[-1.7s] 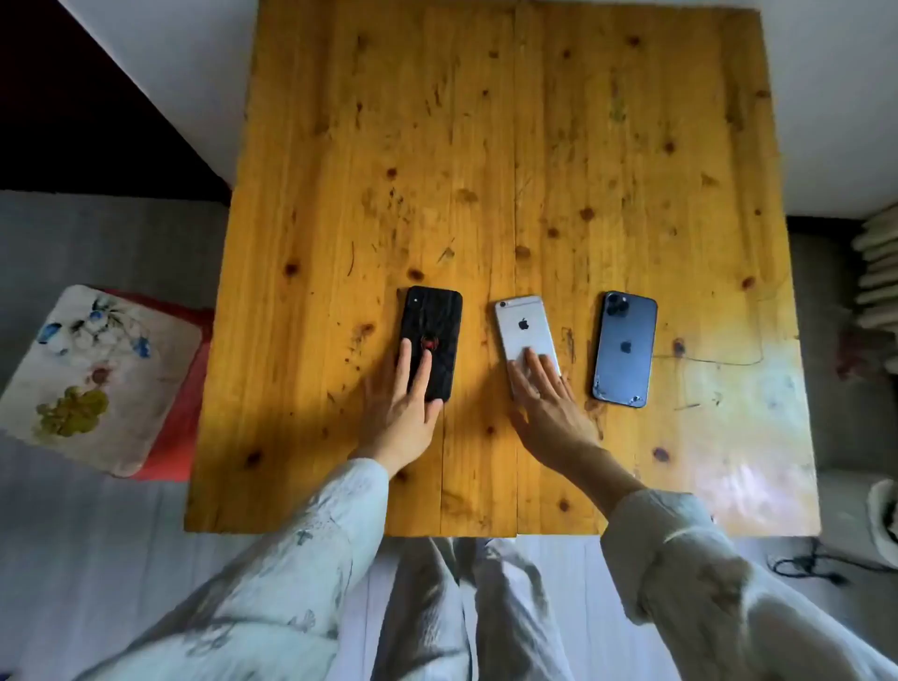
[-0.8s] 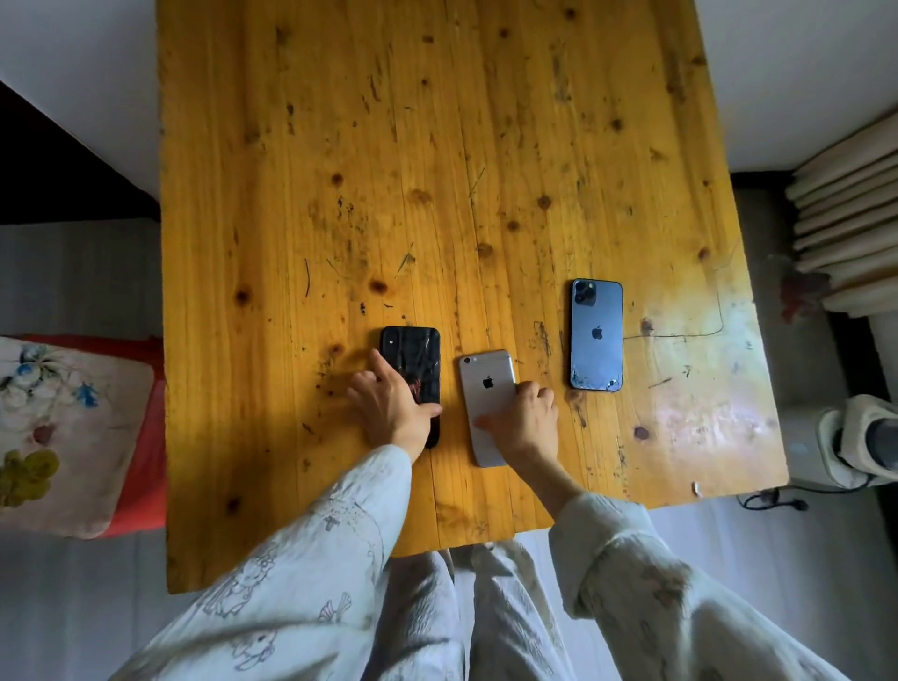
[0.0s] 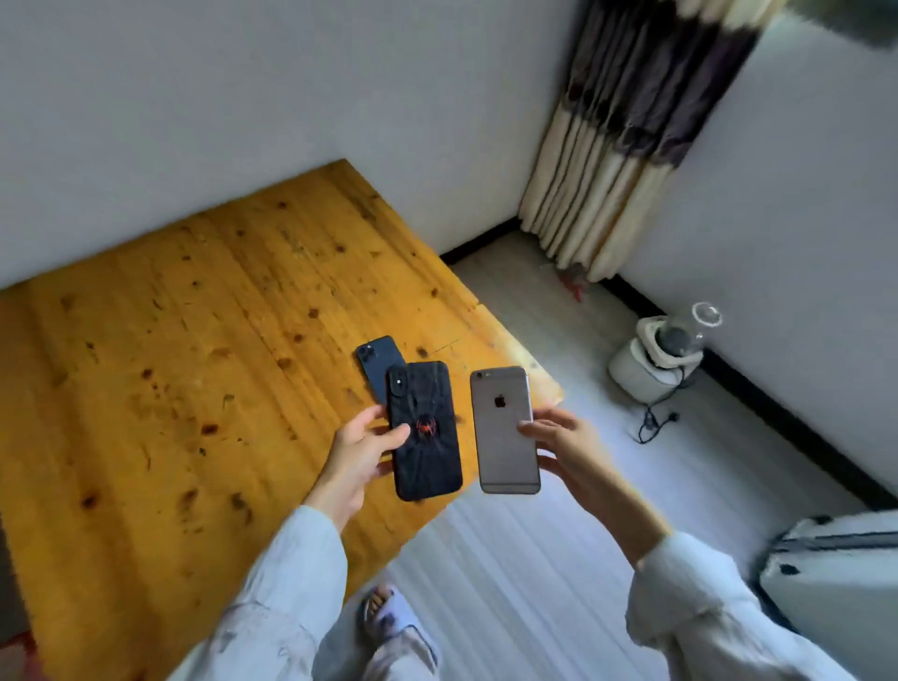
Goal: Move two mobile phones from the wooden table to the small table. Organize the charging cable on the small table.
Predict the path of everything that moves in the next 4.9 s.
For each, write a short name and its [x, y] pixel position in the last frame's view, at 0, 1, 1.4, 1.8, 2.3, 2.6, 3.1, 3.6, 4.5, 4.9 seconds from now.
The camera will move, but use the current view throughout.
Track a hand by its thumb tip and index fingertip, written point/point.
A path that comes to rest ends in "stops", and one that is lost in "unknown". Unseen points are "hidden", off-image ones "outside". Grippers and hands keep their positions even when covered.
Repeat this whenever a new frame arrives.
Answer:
black phone with red spider case: [424, 430] outside hidden hidden hidden hidden hidden hidden hidden hidden
left hand: [408, 426]/[401, 405] outside unknown
right hand: [521, 429]/[513, 420] outside unknown

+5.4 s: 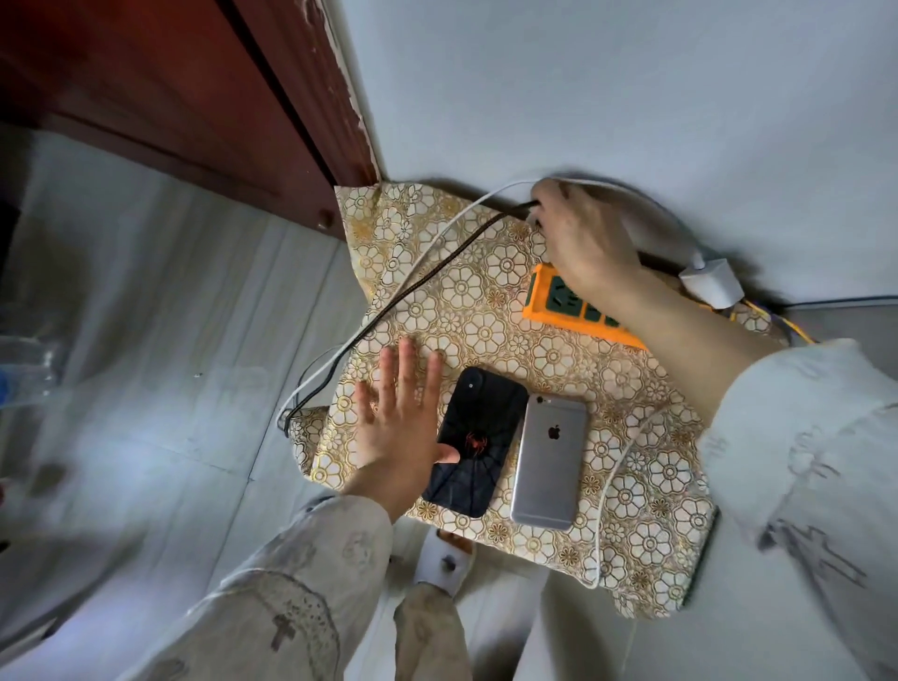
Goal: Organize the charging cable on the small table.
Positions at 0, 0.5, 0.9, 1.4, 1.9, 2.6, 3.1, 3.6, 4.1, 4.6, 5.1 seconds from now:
black braided charging cable: [393, 302] [395, 322] [397, 351] [399, 349] [404, 392] stops
white charger with white cable: [711, 284] [711, 284] [711, 284] [711, 284] [711, 284] [711, 284] [711, 284] [593, 290] [576, 288] [577, 248] [545, 246]
left hand: [459, 448]/[427, 345] [460, 447]/[427, 344] [459, 445]/[428, 344] [460, 443]/[428, 344] [458, 445]/[429, 341] [442, 385]/[374, 294] [418, 443]/[322, 355] [391, 341]/[349, 284] [424, 357]/[389, 282] [429, 361]/[399, 275] [428, 351]/[398, 273]
right hand: [543, 203]/[540, 191] [518, 237]/[512, 221] [531, 309]/[521, 283] [532, 343]/[516, 304] [530, 356]/[514, 295] [503, 328]/[502, 277] [455, 389]/[453, 341] [470, 292]/[475, 265] [451, 305]/[450, 266] [453, 299]/[451, 264] [474, 298]/[468, 274]

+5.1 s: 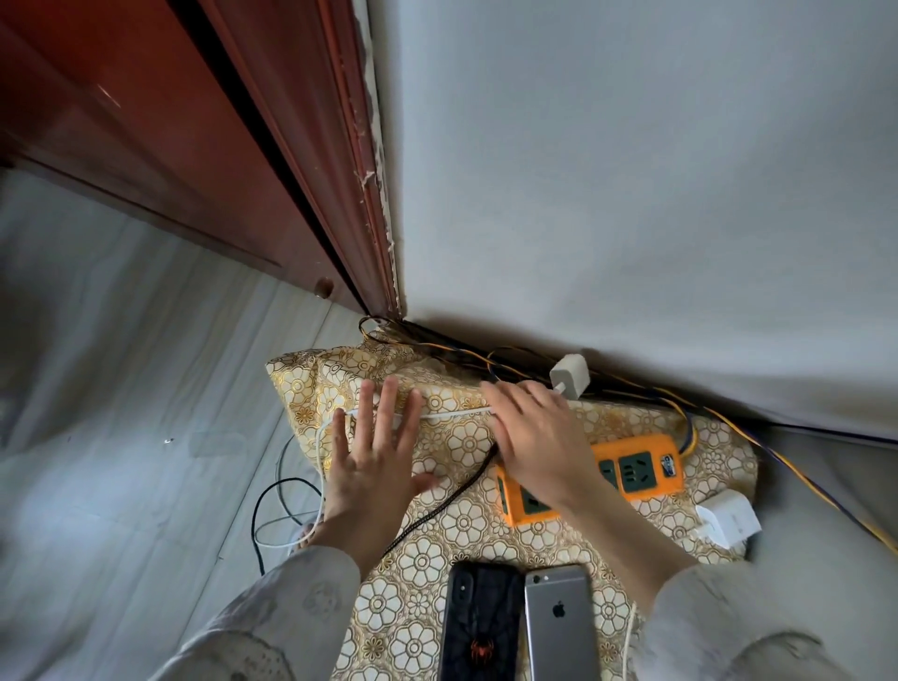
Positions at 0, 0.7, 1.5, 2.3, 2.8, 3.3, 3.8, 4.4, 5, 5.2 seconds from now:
white charger with white cable: [570, 375] [532, 413] [602, 538] stops
white USB charger plug: hidden hidden hidden hidden hidden hidden hidden [420, 367] [471, 508] [502, 467]
left hand: [446, 475]/[417, 390] [425, 458]/[423, 394] [400, 388]/[390, 381] [355, 403]/[365, 409] [385, 377]/[381, 334] [382, 382]/[389, 366] [370, 383]/[370, 361] [337, 427]/[353, 394] [361, 507]/[350, 474] [400, 457]/[398, 423]
right hand: [495, 419]/[488, 391] [578, 437]/[560, 417] [428, 395]/[420, 374] [412, 373]/[423, 390] [412, 365]/[417, 366] [425, 381]/[419, 367] [416, 359]/[415, 343] [397, 366]/[416, 351] [454, 511]/[464, 445] [488, 464]/[504, 420]

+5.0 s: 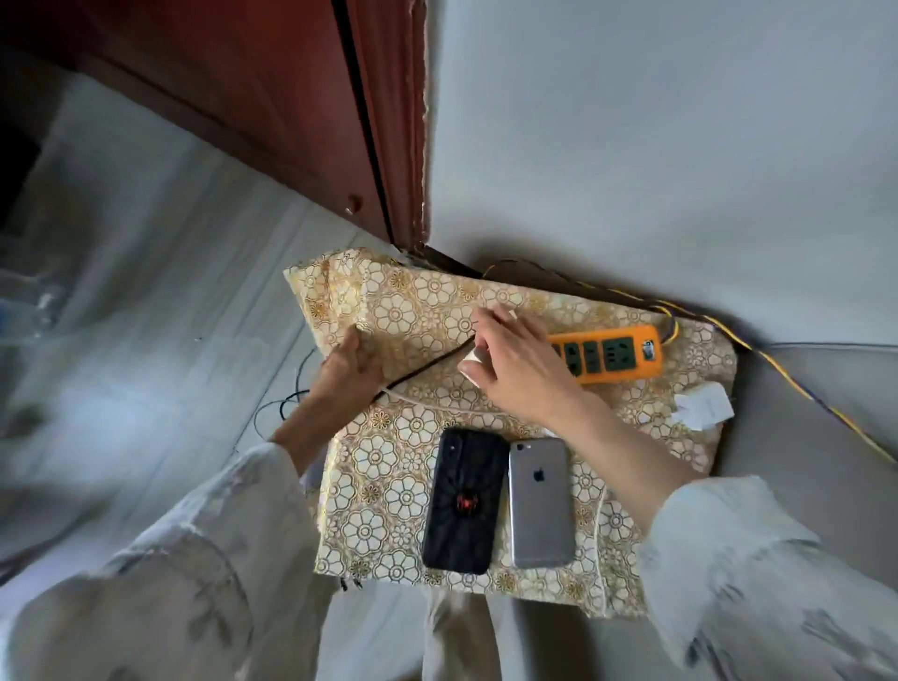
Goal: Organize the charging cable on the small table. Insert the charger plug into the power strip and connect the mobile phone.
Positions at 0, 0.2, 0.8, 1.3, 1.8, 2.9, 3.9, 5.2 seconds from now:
black braided charging cable: [407, 376] [407, 376] [407, 376] [428, 324] [445, 313] [448, 412] [445, 474] [464, 478]
white USB charger plug: [474, 365] [506, 335] [565, 324] [632, 384] [566, 385] [554, 426] [534, 486] [509, 506]
left hand: [376, 355]/[367, 333] [415, 314]/[415, 289] [438, 313]/[434, 259] [506, 310]/[519, 271] [419, 357]/[436, 335] [464, 417]/[471, 414] [491, 484]/[495, 498] [475, 467]/[445, 528]
right hand: [458, 362]/[473, 312] [493, 327]/[512, 296] [555, 315]/[571, 304] [630, 372]/[633, 371] [565, 369]/[567, 372] [558, 412]/[555, 422] [532, 472]/[530, 471] [499, 523]/[514, 485]

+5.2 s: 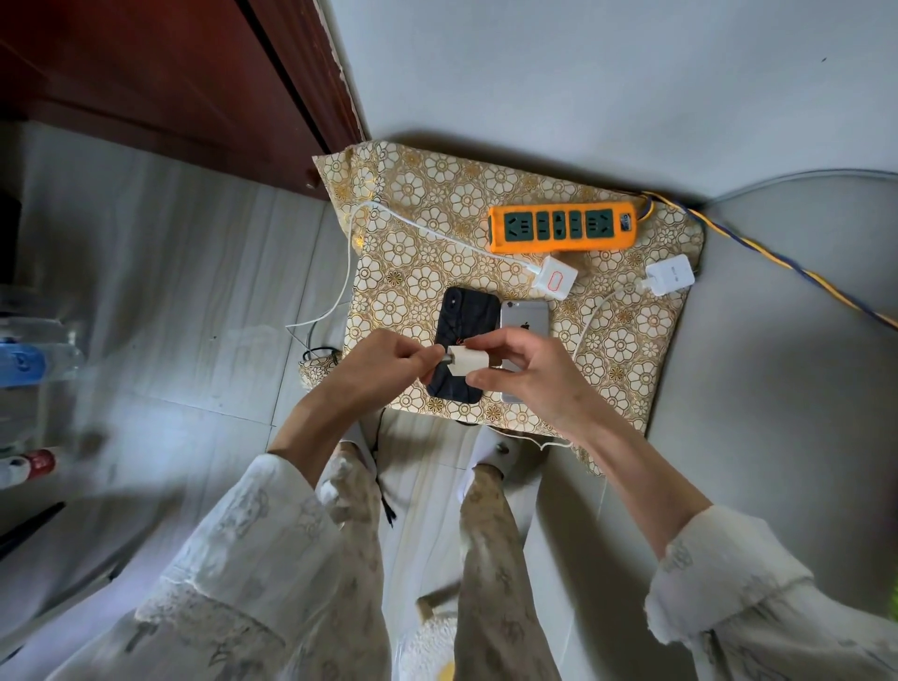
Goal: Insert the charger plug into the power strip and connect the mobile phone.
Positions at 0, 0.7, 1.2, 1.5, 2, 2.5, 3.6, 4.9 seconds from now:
black braided charging cable: [438, 358] [439, 283] [468, 219] [419, 275] [408, 279] [426, 278] [432, 282] [350, 334]
white USB charger plug: [467, 361] [524, 264] [539, 215] [545, 215] [533, 216] [523, 217] [526, 212] [534, 229]
left hand: [440, 343]/[424, 386] [450, 288]/[449, 290] [457, 219]/[458, 217] [391, 284]/[392, 285] [387, 289]/[388, 286] [415, 328]/[388, 249] [404, 319]/[388, 245] [302, 380]/[313, 383]
right hand: [464, 376]/[466, 344] [519, 284]/[521, 255] [541, 229]/[551, 221] [542, 237]/[550, 232] [534, 223]/[543, 228] [517, 229]/[530, 238] [525, 222]/[530, 245] [452, 284]/[414, 317]

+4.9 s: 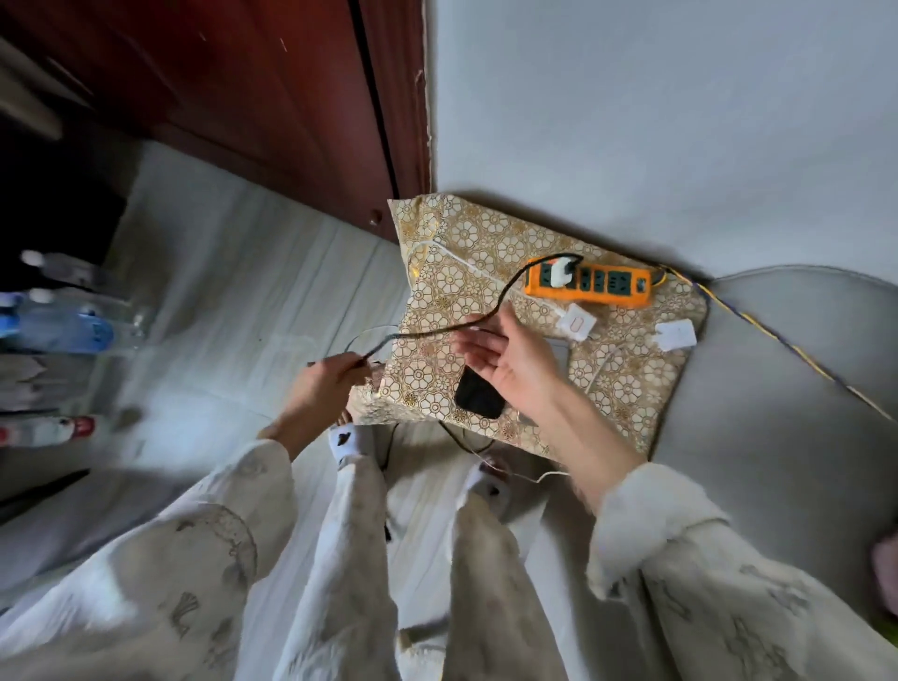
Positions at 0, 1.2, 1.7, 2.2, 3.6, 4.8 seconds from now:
black braided charging cable: [407, 336] [314, 165] outside outside hidden hidden
left hand: [363, 366]/[370, 371] [287, 335]/[325, 381] outside/[422, 8] [410, 314]/[471, 358] unknown
right hand: [500, 303]/[468, 323] [479, 342]/[437, 322] [431, 388]/[431, 429] unknown

